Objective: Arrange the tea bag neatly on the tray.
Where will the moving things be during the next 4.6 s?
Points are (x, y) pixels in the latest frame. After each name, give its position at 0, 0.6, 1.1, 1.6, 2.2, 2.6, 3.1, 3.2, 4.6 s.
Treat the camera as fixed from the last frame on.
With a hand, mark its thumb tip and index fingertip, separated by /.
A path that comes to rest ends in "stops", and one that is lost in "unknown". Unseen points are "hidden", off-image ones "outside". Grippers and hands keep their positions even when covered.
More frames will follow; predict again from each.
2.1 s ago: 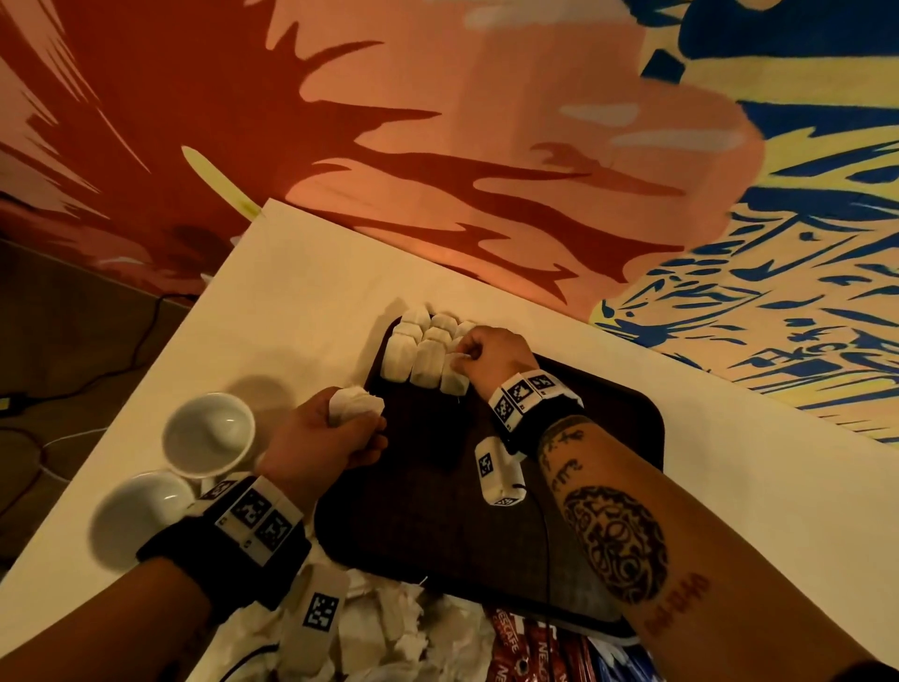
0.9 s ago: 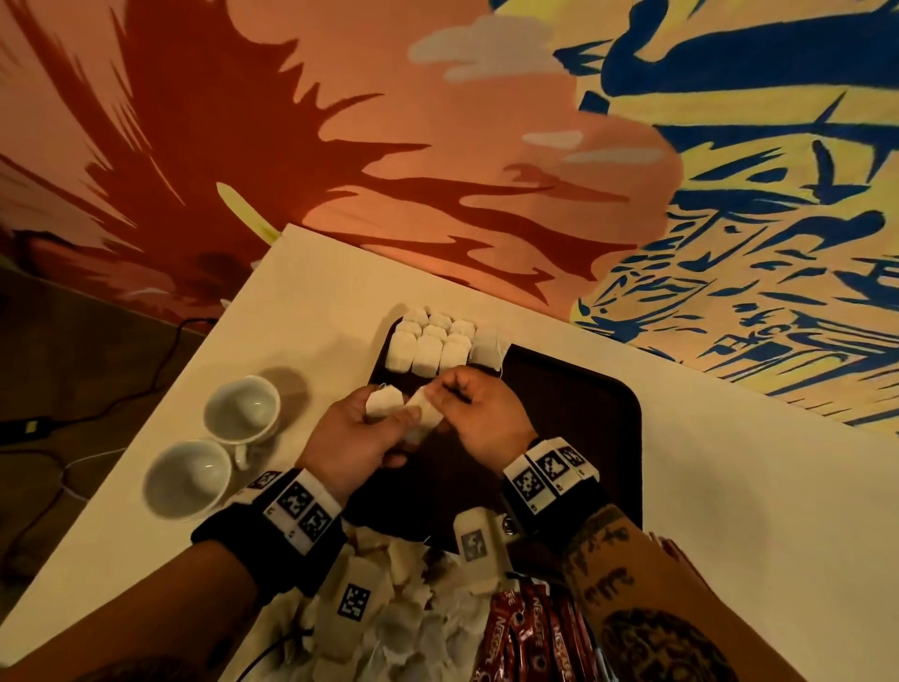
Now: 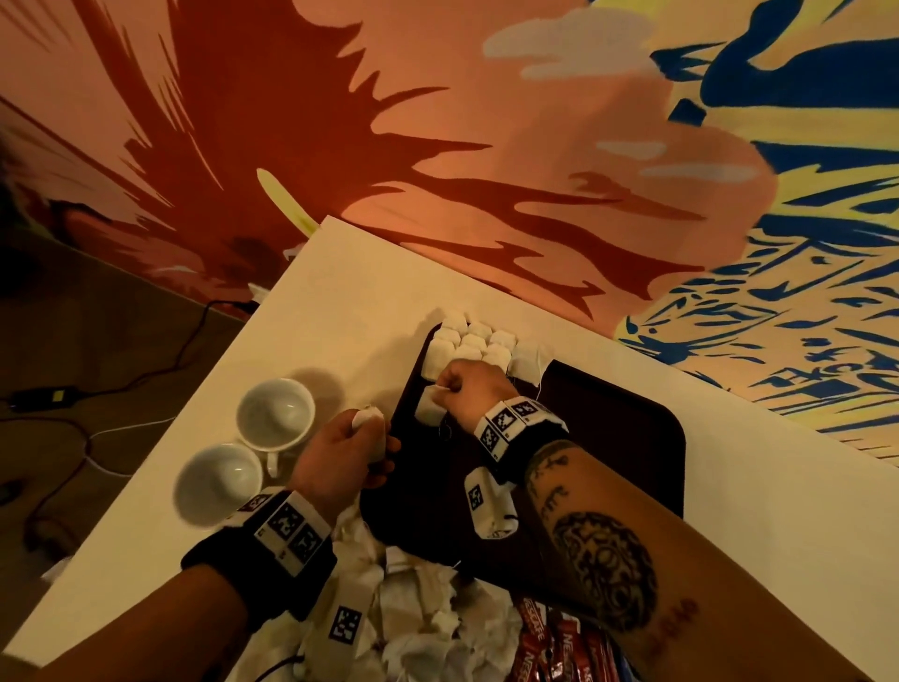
white tea bag: (430, 406) (433, 372) stops
white tea bag: (369, 426) (383, 420) (412, 417) (456, 435) (456, 400) (460, 381) stops
left hand: (378, 415)/(390, 429) (392, 411)/(400, 420) (427, 418)/(431, 428) (442, 430)/(444, 436) (381, 449)/(388, 424) (382, 447)/(388, 424) (380, 449)/(382, 432) (381, 460)/(381, 444) (426, 513)/(414, 504)
right hand: (434, 390)/(439, 390) (435, 360)/(443, 352) (415, 409)/(417, 401) (460, 426)/(459, 422) (460, 387)/(469, 389) (465, 370)/(473, 369) (471, 392)/(480, 388) (457, 439)/(460, 435) (408, 534)/(425, 521)

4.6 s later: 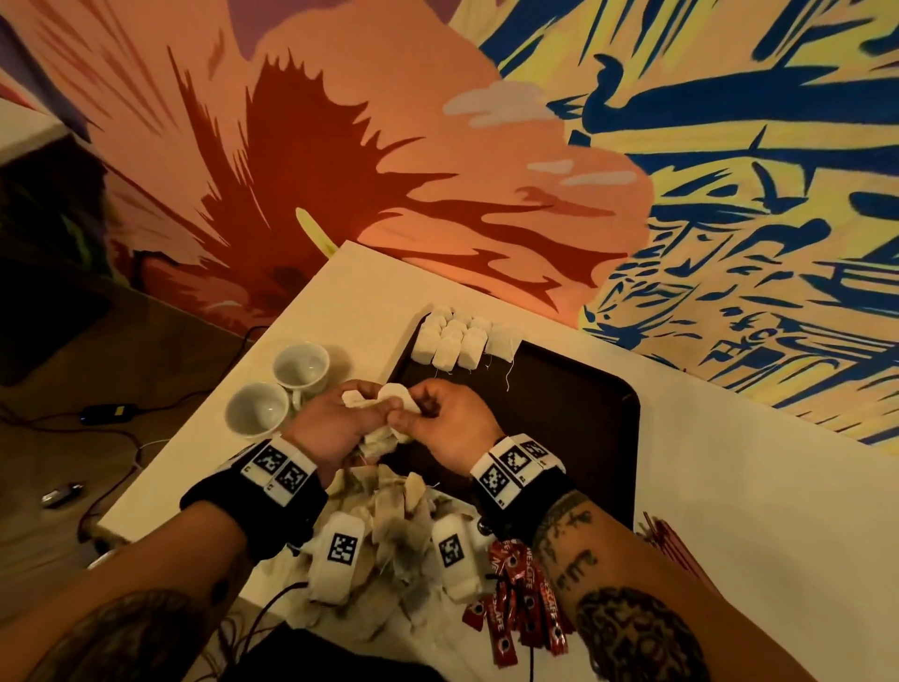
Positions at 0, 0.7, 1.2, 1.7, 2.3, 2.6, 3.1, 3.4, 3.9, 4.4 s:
white tea bag: (398, 401) (448, 392) (436, 392) (455, 378) (464, 363) (465, 358) (467, 353) stops
white tea bag: hidden hidden hidden (382, 369) (388, 355) (398, 356) (427, 353) (444, 377) (450, 386) (415, 361)
left hand: (400, 397)/(393, 398) (428, 374)/(428, 391) (433, 402)/(423, 401) (388, 386)/(397, 361) (397, 363)/(396, 358) (405, 362)/(404, 360) (436, 368)/(430, 363) (439, 383)/(436, 385) (396, 382)/(397, 364) (387, 356)/(385, 359)
right hand: (388, 414)/(400, 406) (439, 378)/(442, 377) (434, 386)/(434, 380) (456, 376)/(461, 375) (466, 355)/(472, 352) (470, 343)/(477, 334) (432, 349)/(440, 354) (445, 377)/(444, 370) (453, 381)/(460, 379) (420, 354)/(425, 353)

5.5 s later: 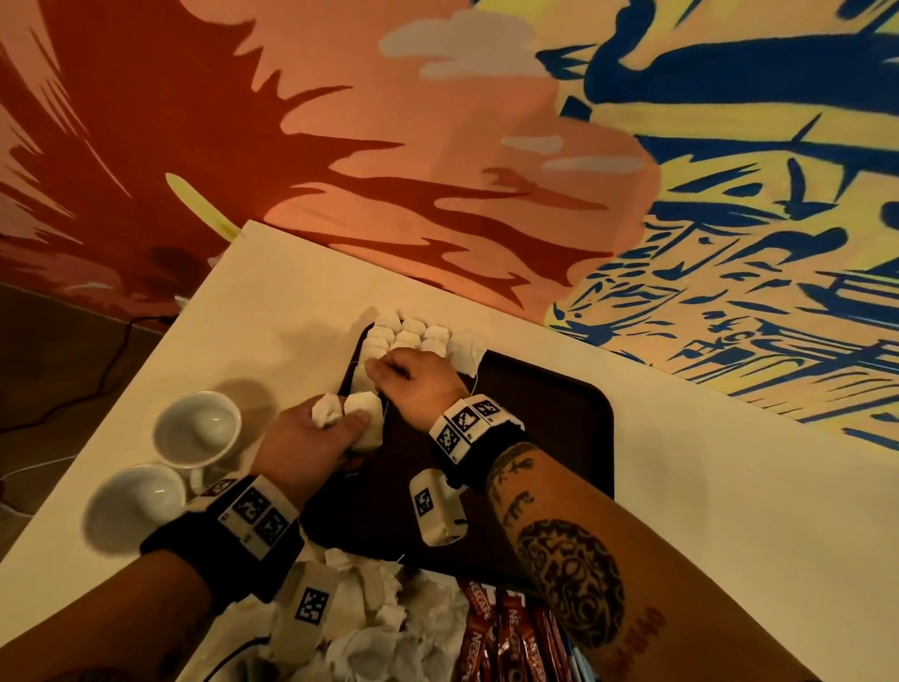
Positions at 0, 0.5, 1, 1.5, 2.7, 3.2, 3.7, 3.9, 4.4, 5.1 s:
white tea bag: (364, 419) (384, 435) (400, 459) (392, 400) (395, 386) stops
white tea bag: (327, 411) (334, 432) (301, 427) (308, 419) (369, 424) (418, 453) (418, 432) (421, 408) (422, 399) (422, 393)
white tea bag: hidden hidden hidden hidden hidden (360, 449) (324, 423) (325, 418) (334, 414) (379, 448)
left hand: (369, 411)/(363, 410) (378, 446)/(369, 446) (317, 450)/(326, 430) (327, 431)/(326, 414) (403, 441)/(391, 423) (385, 456)/(382, 447) (340, 417)/(343, 422) (341, 413)/(344, 417) (343, 416)/(345, 412) (367, 448)/(374, 446)
right hand: (368, 359)/(373, 377) (379, 418)/(380, 416) (394, 445)/(399, 443) (388, 391)/(396, 388) (389, 420)/(396, 429) (425, 445)/(425, 444) (421, 415)/(424, 415) (423, 394)/(428, 391) (421, 376)/(432, 367) (379, 438)/(376, 437)

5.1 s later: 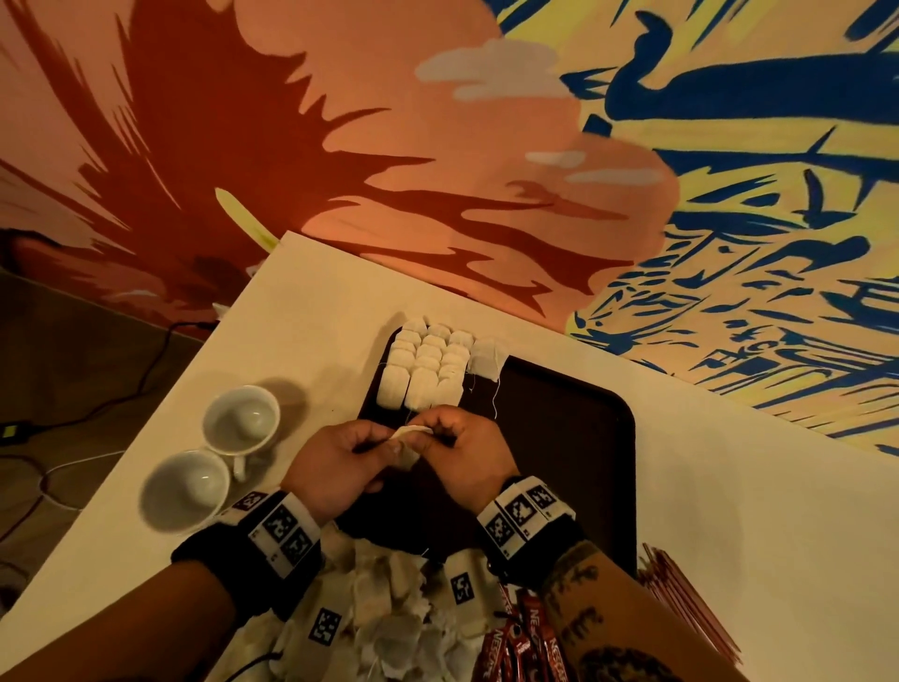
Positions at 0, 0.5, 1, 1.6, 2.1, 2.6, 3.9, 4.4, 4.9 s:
white tea bag: (409, 442) (378, 437) (386, 406) stops
white tea bag: hidden hidden hidden hidden hidden hidden (388, 524) (452, 461) (429, 451)
white tea bag: hidden hidden hidden hidden hidden hidden (374, 467) (371, 454) (391, 450)
left hand: (397, 442)/(404, 440) (339, 468)/(343, 448) (337, 468)/(346, 448) (337, 469)/(342, 446) (282, 548)/(291, 516) (311, 628)/(322, 542) (390, 487)/(388, 455) (386, 475)/(391, 441) (424, 442)/(420, 439)
right hand: (408, 432)/(407, 430) (376, 426)/(384, 428) (383, 389)/(394, 388) (403, 409)/(412, 405) (437, 528)/(418, 511) (453, 537)/(421, 517) (389, 525)/(408, 516) (453, 464)/(452, 453) (423, 460)/(431, 442)

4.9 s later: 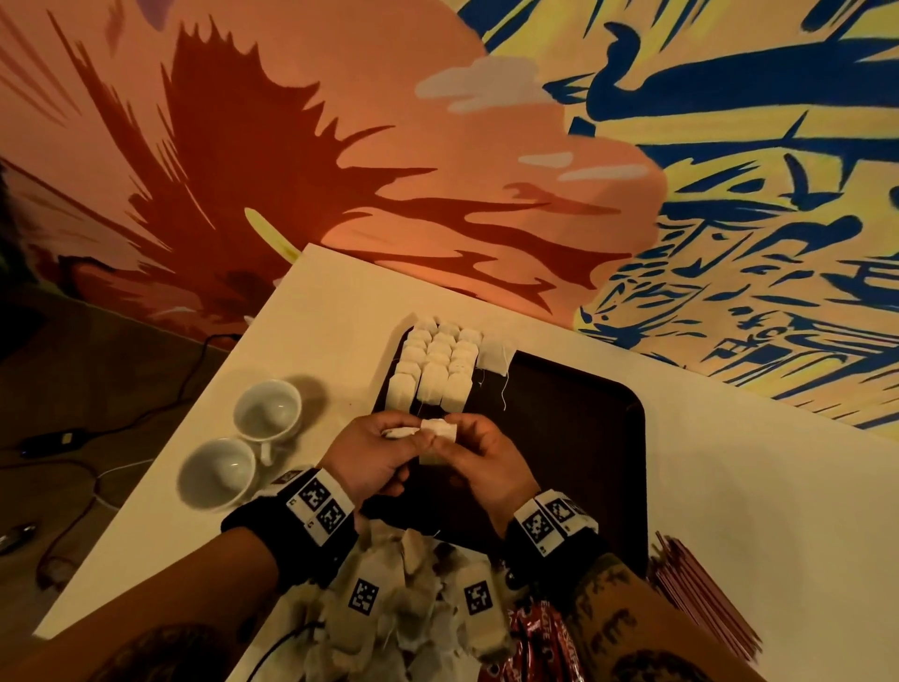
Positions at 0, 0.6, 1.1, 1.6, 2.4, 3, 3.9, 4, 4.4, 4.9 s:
white tea bag: (437, 436) (429, 441) (426, 401) stops
white tea bag: (400, 433) (358, 411) (360, 408) (377, 402) (452, 427) (442, 442) (447, 406) stops
white tea bag: hidden hidden hidden hidden (398, 442) (354, 423) (363, 418) (364, 417) (372, 411) (402, 421)
left hand: (431, 426)/(428, 424) (365, 406)/(378, 414) (363, 409)/(375, 406) (390, 404)/(393, 398) (428, 442)/(426, 445) (382, 417)/(379, 424) (389, 412)/(389, 416) (389, 412)/(389, 416) (378, 439)/(395, 407) (446, 440)/(423, 417)
right hand: (430, 442)/(438, 426) (431, 431)/(430, 427) (422, 391)/(429, 381) (423, 362)/(433, 353) (453, 416)/(454, 416) (443, 431)/(443, 431) (458, 394)/(473, 385) (461, 391)/(473, 384) (471, 379)/(477, 378) (413, 420)/(421, 418)

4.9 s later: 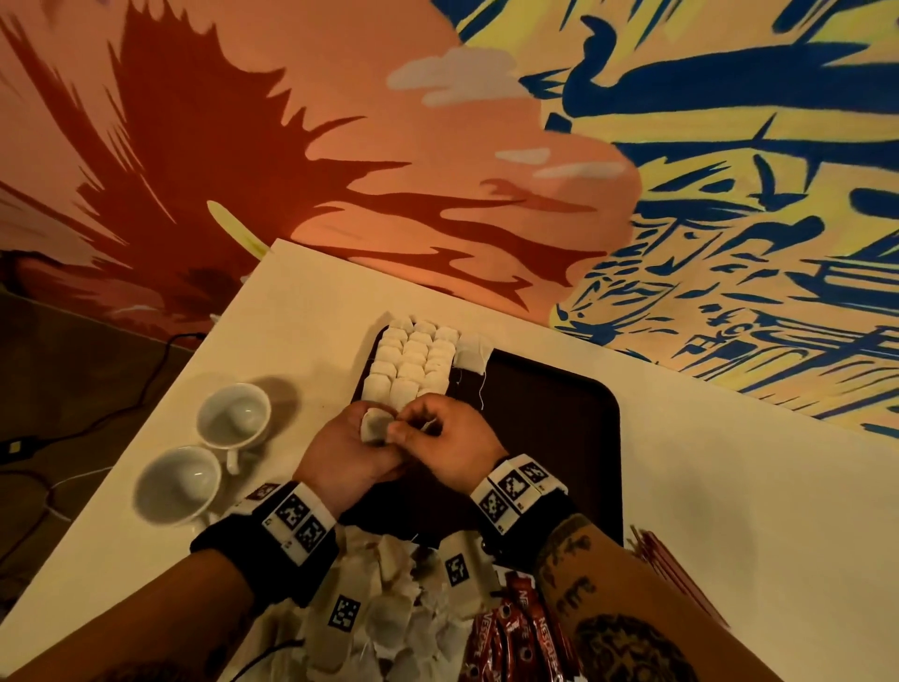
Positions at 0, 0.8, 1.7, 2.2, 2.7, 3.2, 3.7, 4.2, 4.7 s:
white tea bag: (377, 425) (405, 449) (367, 441) (369, 415) stops
white tea bag: (357, 442) (359, 442) (303, 433) (306, 427) (330, 436) (381, 436) (409, 431) (416, 448) (392, 430)
left hand: (423, 444)/(399, 420) (396, 447)/(388, 431) (312, 433)/(324, 421) (318, 424)/(325, 412) (328, 401)/(339, 403) (367, 420)/(384, 417) (410, 448)/(409, 449) (346, 432)/(356, 426) (327, 455)/(349, 423)
right hand: (389, 423)/(397, 420) (411, 433)/(414, 431) (366, 424)/(371, 424) (367, 397)/(373, 392) (360, 400)/(362, 388) (381, 435)/(383, 436) (401, 437)/(409, 422) (415, 442)/(423, 440) (397, 418)/(403, 417)

